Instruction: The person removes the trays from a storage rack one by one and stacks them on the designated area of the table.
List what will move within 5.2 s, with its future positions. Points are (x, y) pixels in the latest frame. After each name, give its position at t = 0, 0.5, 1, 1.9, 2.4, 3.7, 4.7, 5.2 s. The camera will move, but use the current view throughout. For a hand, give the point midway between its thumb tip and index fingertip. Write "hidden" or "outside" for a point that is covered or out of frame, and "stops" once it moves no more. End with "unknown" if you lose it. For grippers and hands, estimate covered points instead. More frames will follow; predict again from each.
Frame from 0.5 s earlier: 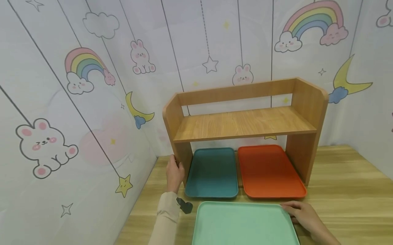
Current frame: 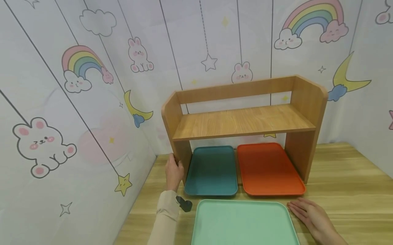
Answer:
orange tray: (268, 169) (268, 169) (268, 169) (268, 169) (270, 171) (269, 168) (264, 172) (258, 178)
right hand: (294, 199) (290, 195) (288, 189) (290, 187) (292, 189) (297, 187) stops

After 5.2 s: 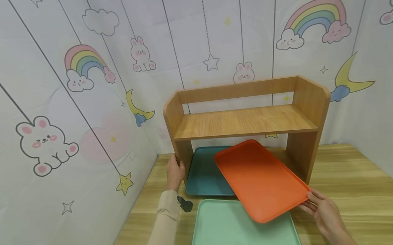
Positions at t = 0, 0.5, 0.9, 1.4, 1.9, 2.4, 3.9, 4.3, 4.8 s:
orange tray: (260, 178) (255, 185) (252, 193) (250, 203) (247, 213) (246, 220) (247, 229) stops
right hand: (301, 188) (299, 188) (297, 189) (293, 193) (289, 196) (282, 197) (278, 200) stops

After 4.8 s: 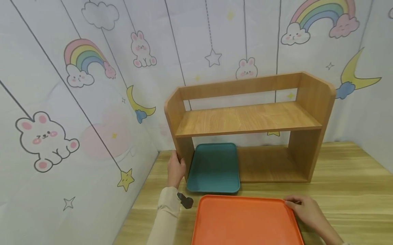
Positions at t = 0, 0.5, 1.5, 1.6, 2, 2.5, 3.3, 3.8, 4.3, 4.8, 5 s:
teal tray: (214, 167) (214, 167) (214, 167) (214, 167) (214, 167) (214, 167) (214, 167) (216, 166) (217, 165) (219, 163) (222, 161)
right hand: (279, 199) (279, 199) (270, 181) (267, 181) (255, 180) (241, 180) (234, 183) (237, 181) (239, 177) (245, 173) (247, 171)

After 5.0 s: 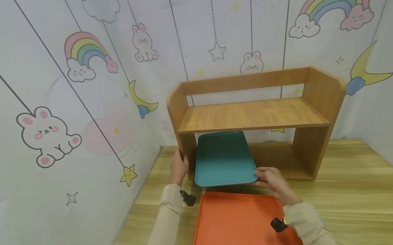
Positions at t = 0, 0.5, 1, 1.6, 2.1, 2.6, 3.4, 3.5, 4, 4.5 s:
teal tray: (225, 158) (228, 157) (234, 159) (237, 165) (240, 174) (244, 184) (246, 200) (246, 203) (246, 211) (246, 217)
right hand: (250, 169) (256, 169) (263, 169) (271, 172) (274, 175) (280, 178) (281, 184) (280, 184) (277, 186) (275, 188)

